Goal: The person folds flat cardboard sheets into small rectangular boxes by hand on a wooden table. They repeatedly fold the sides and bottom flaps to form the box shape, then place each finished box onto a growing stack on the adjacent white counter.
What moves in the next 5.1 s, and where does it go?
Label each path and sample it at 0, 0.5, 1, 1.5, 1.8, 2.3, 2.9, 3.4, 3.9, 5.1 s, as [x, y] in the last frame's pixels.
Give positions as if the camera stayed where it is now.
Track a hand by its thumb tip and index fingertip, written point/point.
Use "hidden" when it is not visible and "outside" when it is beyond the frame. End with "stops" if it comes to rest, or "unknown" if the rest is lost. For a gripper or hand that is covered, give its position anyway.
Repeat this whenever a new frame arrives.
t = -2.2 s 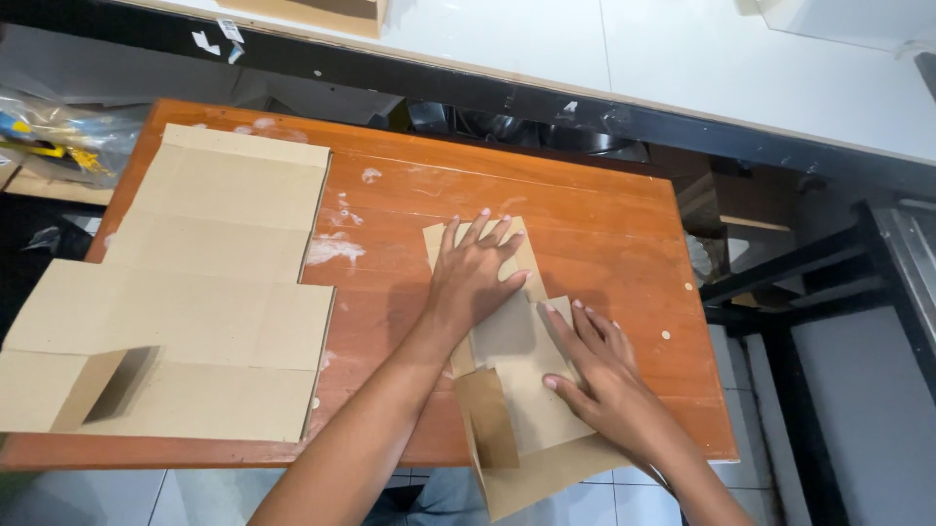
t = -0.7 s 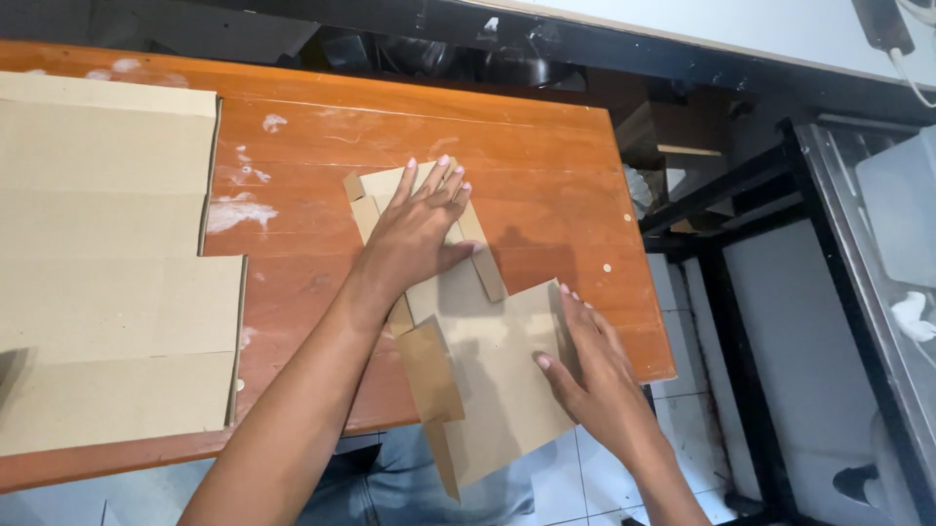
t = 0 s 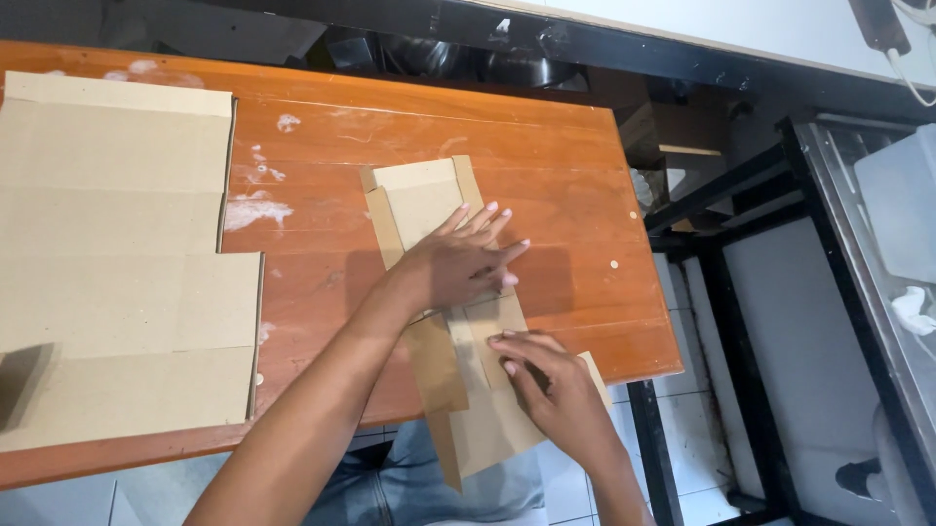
brown cardboard box blank: [461, 319] [459, 321] [465, 318] [442, 297] [438, 291] [442, 294] [443, 294] [432, 288] [424, 283] [449, 321]
left hand: [513, 278]/[528, 243] [503, 293]/[525, 247] [505, 300]/[525, 254] [490, 271]/[496, 232] [488, 270]/[496, 230] [489, 268]/[496, 234] [451, 450]/[458, 330] [480, 426]/[431, 351] [388, 367]/[372, 298] [396, 322]/[346, 257]
right hand: [509, 363]/[488, 346] [507, 368]/[515, 309] [594, 431]/[638, 391] [521, 416]/[525, 391] [536, 375]/[555, 320] [574, 423]/[555, 392] [551, 406]/[542, 399] [535, 361]/[541, 286] [504, 325]/[518, 319] [486, 283]/[455, 254]

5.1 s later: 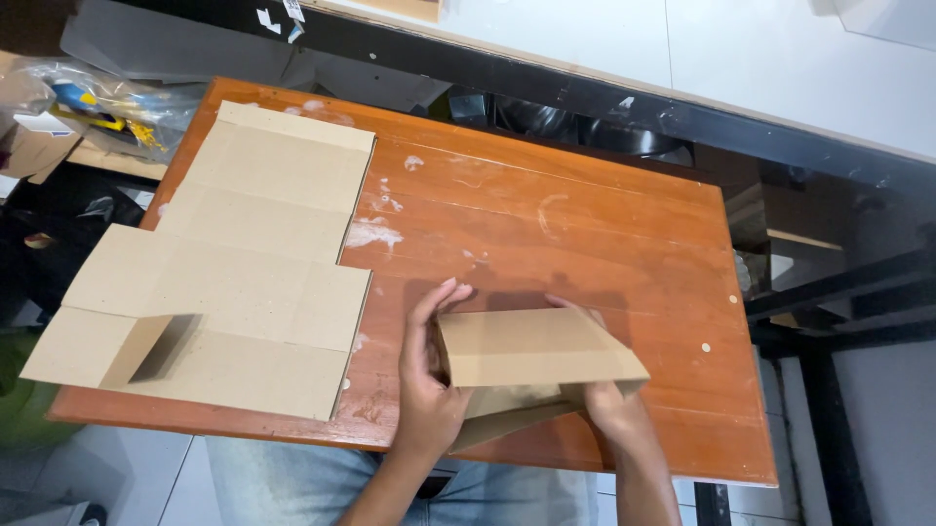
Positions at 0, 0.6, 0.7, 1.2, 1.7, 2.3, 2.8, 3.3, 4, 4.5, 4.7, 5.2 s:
brown cardboard box blank: [534, 365] [512, 351] [508, 351] [500, 360] [499, 367] [504, 368] [511, 371] [526, 388] stops
left hand: [487, 355]/[452, 285] [423, 338]/[407, 271] [407, 329]/[365, 295] [429, 331]/[437, 324] [400, 330]/[410, 335] [390, 343]/[431, 311] [446, 341]/[445, 299] [482, 478]/[490, 455] [459, 480]/[495, 461] [464, 477]/[494, 456] [483, 474]/[493, 458] [494, 476]/[492, 458]
right hand: [577, 336]/[546, 301] [602, 341]/[651, 321] [610, 344]/[638, 334] [583, 344]/[633, 269] [590, 305]/[599, 279] [587, 293]/[592, 260] [629, 425]/[602, 301] [571, 397]/[603, 327] [605, 379]/[600, 350] [610, 386]/[616, 361] [608, 388]/[619, 366] [625, 407]/[598, 381]

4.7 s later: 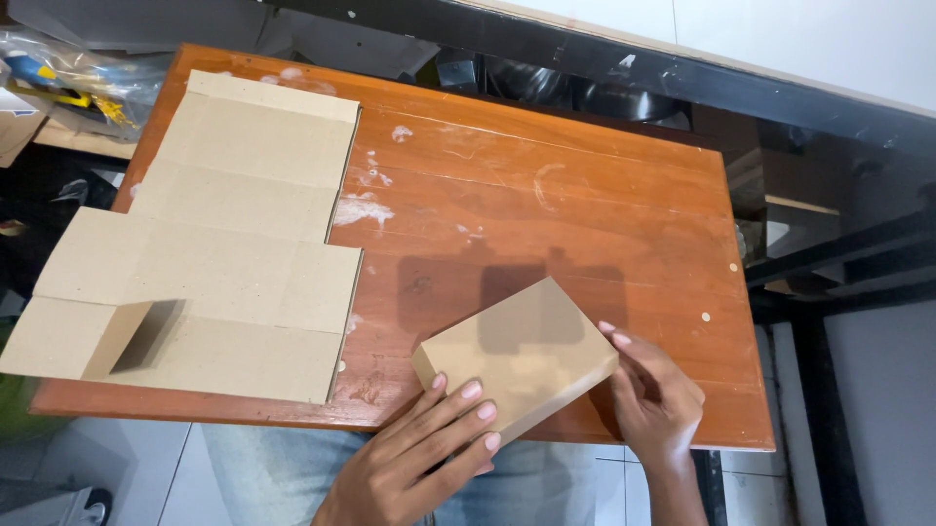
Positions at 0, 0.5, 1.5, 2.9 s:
brown cardboard box blank: [516, 359] [520, 366] [521, 353] [526, 339]
left hand: [487, 456]/[496, 440] [497, 457]/[495, 440] [464, 420]/[476, 411] [460, 399]/[460, 389]
right hand: [610, 363]/[621, 340] [628, 381]/[600, 357] [620, 378]/[614, 363] [613, 373]/[604, 371]

